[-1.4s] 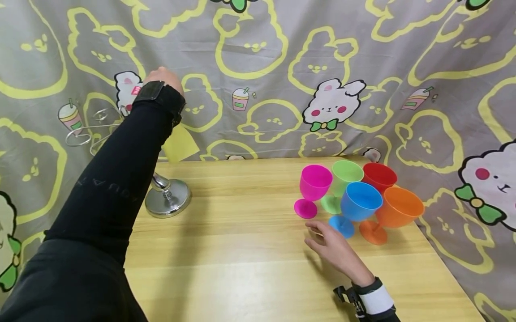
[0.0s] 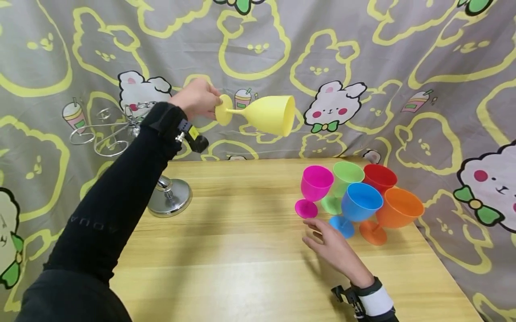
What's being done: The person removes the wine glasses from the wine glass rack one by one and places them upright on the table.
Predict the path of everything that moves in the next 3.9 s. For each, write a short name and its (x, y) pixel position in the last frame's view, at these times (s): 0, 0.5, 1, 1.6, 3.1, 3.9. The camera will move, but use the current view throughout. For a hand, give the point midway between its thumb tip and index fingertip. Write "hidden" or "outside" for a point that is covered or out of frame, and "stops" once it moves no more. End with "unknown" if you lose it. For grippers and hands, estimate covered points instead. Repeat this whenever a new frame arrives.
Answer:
yellow plastic wine glass: (262, 115) (254, 125) (258, 191) (265, 213) (308, 210) (324, 215)
left hand: (228, 102) (238, 152) (249, 210) (261, 235) (238, 220) (235, 222)
right hand: (308, 230) (308, 227) (293, 220) (269, 226) (308, 221) (324, 228)

